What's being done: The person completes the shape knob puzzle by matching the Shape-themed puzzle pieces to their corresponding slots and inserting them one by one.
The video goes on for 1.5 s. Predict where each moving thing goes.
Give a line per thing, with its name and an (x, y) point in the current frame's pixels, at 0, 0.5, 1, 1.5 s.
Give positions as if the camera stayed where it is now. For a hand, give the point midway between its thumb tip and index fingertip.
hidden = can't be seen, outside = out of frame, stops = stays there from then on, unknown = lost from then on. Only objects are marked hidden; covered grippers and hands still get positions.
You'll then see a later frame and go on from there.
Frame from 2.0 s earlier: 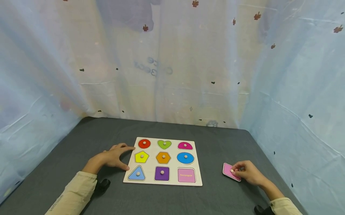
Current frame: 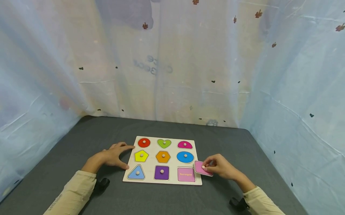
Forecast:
pink rectangle puzzle piece: (203, 168) (196, 171) (189, 173) hidden
right hand: (201, 169) (194, 171) (187, 173) unknown

